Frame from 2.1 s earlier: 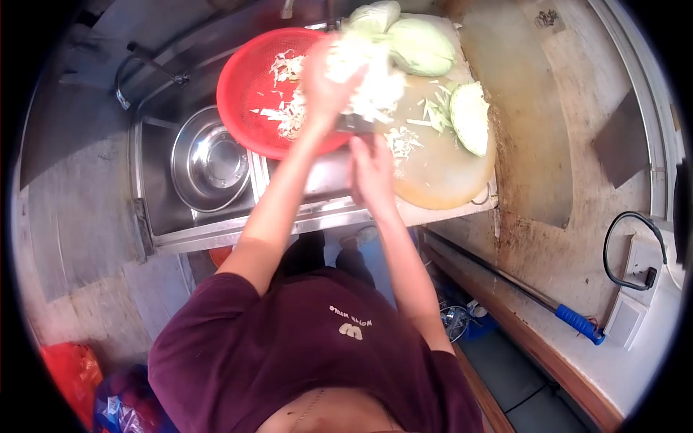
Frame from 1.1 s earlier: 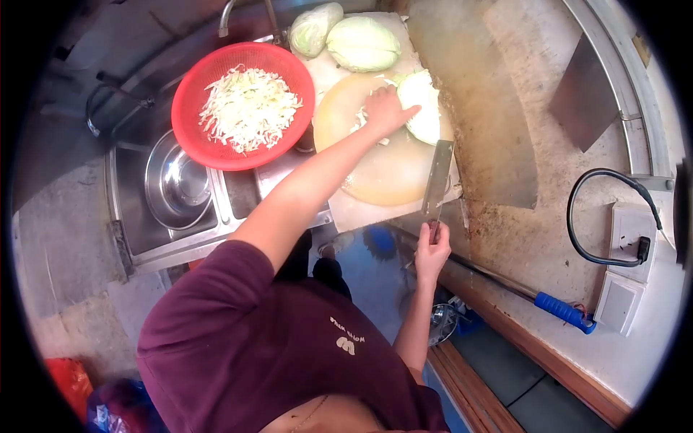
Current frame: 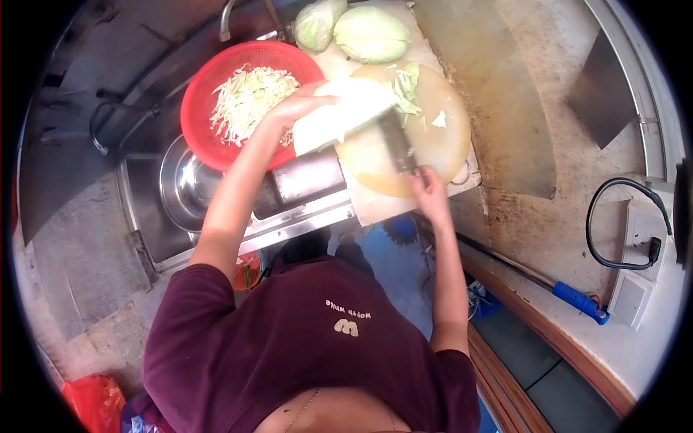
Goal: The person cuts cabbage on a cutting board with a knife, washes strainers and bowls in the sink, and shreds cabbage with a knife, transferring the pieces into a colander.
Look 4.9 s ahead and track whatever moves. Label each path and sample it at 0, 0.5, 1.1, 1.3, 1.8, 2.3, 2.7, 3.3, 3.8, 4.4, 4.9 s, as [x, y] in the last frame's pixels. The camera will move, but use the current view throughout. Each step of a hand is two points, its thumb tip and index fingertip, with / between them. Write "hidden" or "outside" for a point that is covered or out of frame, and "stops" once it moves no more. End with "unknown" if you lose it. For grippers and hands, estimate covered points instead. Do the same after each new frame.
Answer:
cleaver with brown handle: [396, 143] [418, 134] [401, 134] [401, 159] [395, 146] [385, 135] [400, 127] [398, 137] [401, 138] [394, 148] [399, 148]
cut cabbage wedge: [341, 113] [372, 140] [366, 134] [362, 131] [361, 132] [359, 133] [371, 132] [372, 128] [371, 129] [364, 132] [365, 132]
left hand: [342, 101]/[347, 92] [384, 147]/[389, 136] [388, 149]/[389, 142] [387, 147]/[387, 141] [386, 148]/[386, 142] [376, 142]/[380, 138] [385, 143]/[387, 136] [386, 140]/[387, 131] [385, 143]/[384, 136] stops
right hand: [411, 179]/[413, 173] [431, 168]/[434, 170] [418, 174]/[418, 177] [417, 190]/[417, 193] [411, 180]/[411, 184] [401, 171]/[403, 173] [419, 162]/[422, 167] [421, 169]/[421, 174] [424, 173]/[423, 174] [415, 178]/[415, 181] [416, 176]/[418, 180]

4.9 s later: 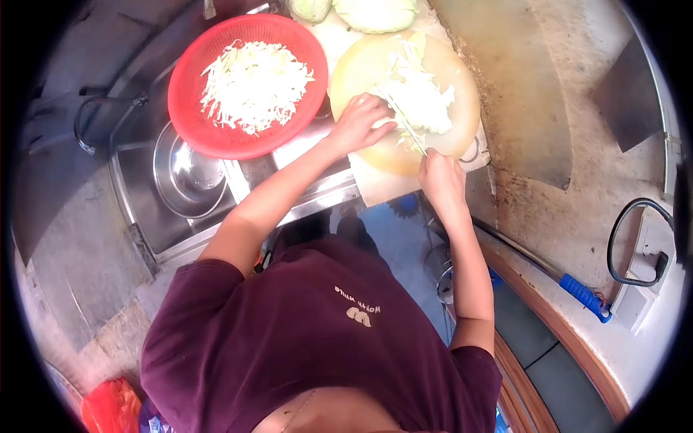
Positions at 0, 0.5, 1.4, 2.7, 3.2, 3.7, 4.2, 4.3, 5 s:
cleaver with brown handle: [408, 128] [401, 124] [390, 99] [391, 119] [388, 118] [384, 117] [380, 116] [383, 121] [368, 112]
cut cabbage wedge: [372, 113] [367, 115] [370, 116] [365, 118] [363, 119] [360, 119] [357, 120] stops
left hand: [390, 126]/[391, 115] [389, 127]/[386, 118] [382, 126]/[382, 115] [378, 123]/[374, 114] [374, 123]/[370, 115] [372, 124]/[368, 116] [368, 124]/[364, 116] stops
right hand: [427, 158]/[428, 162] [426, 159]/[428, 162] [414, 130]/[416, 135] [419, 149]/[422, 150] [417, 147]/[419, 150] [417, 144]/[418, 146] [417, 145]/[418, 149] [413, 148]/[416, 151] [401, 143]/[404, 147]

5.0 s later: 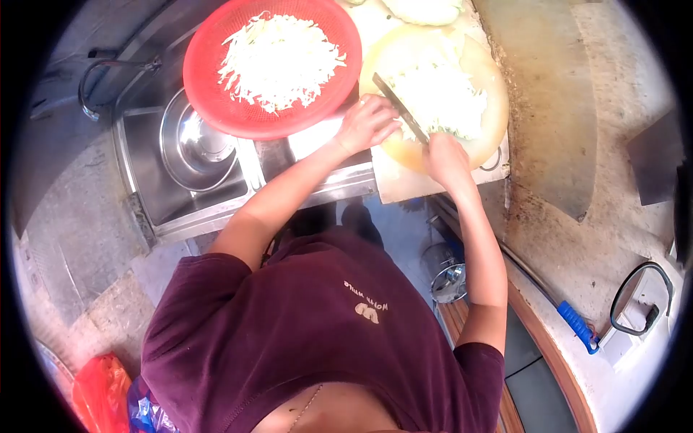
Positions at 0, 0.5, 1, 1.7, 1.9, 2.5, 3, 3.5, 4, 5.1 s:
cleaver with brown handle: [402, 109] [406, 116] [504, 121] [477, 109] [492, 112] [320, 38] [492, 78] [481, 144] [423, 84] [474, 116]
heap of shredded cabbage: [443, 99] [443, 99] [455, 97] [454, 99] [468, 98] [297, 46] [278, 62] stops
small bunch of green cabbage strips: hidden hidden hidden hidden hidden [429, 76] [429, 76] [434, 101] [418, 98] [262, 54]
left hand: [397, 123]/[395, 115] [392, 127]/[390, 114] [448, 114]/[431, 65] [463, 124]/[459, 74] [474, 129]/[470, 75] [277, 52]/[248, 20] [408, 135]/[398, 88] [442, 94]/[441, 51] [425, 97]/[412, 61] [407, 89]/[387, 59]
right hand: [432, 148]/[433, 152] [431, 149]/[432, 151] [490, 139]/[491, 154] [456, 132]/[458, 148] [467, 137]/[468, 153] [322, 70]/[334, 73] [491, 106]/[495, 106] [473, 170]/[468, 176] [397, 126]/[393, 142] [466, 145]/[464, 148]

